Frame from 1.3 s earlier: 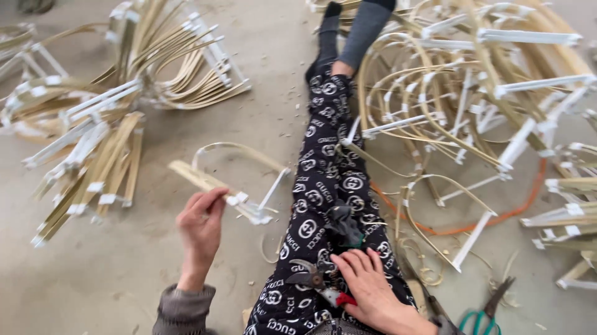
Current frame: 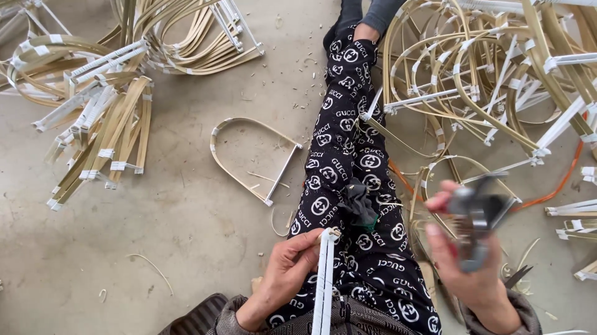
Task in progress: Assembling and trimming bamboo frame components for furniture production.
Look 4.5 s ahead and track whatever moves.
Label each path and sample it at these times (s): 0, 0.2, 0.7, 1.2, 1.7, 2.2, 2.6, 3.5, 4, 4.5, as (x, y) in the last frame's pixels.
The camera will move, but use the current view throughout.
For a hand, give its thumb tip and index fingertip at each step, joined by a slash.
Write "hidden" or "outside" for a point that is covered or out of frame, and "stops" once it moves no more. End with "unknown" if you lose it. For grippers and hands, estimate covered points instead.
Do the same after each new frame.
arched bamboo frame bundle with white crossbars: (324, 279) (332, 285) (309, 270) (327, 238) (332, 276) (334, 283) (333, 287) (329, 297) (331, 300) (258, 239)
red-handled pruning shears: (477, 223) (366, 246) (389, 239) (363, 216) (360, 230) (519, 225) (410, 241) (378, 264) (369, 266) (352, 264)
left hand: (321, 246)/(332, 235) (327, 246)/(338, 236) (289, 225)/(296, 210) (295, 288)/(311, 241) (337, 235)/(338, 209) (334, 243)/(346, 230) (331, 246)/(343, 235) (332, 261)/(348, 251) (332, 265)/(346, 257) (248, 184)/(244, 163)
right hand: (420, 229)/(436, 194) (396, 246)/(393, 219) (374, 256)/(373, 221) (346, 233)/(342, 213) (338, 253)/(334, 238) (441, 227)/(465, 190) (393, 244)/(397, 214) (392, 285)/(371, 234) (382, 283)/(368, 242) (359, 298)/(350, 244)

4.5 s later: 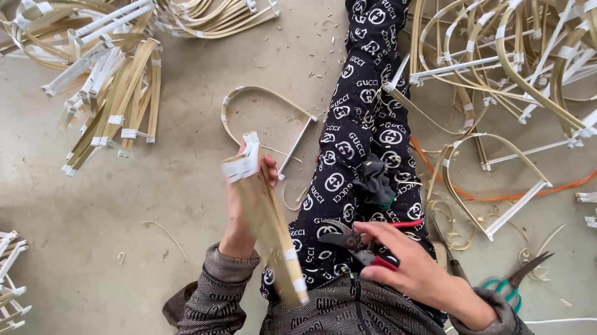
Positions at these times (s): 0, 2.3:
arched bamboo frame bundle with white crossbars: (265, 214) (297, 181)
left hand: (255, 157)/(252, 135) (307, 165)/(318, 148)
right hand: (366, 277)/(360, 223) (402, 194)/(406, 169)

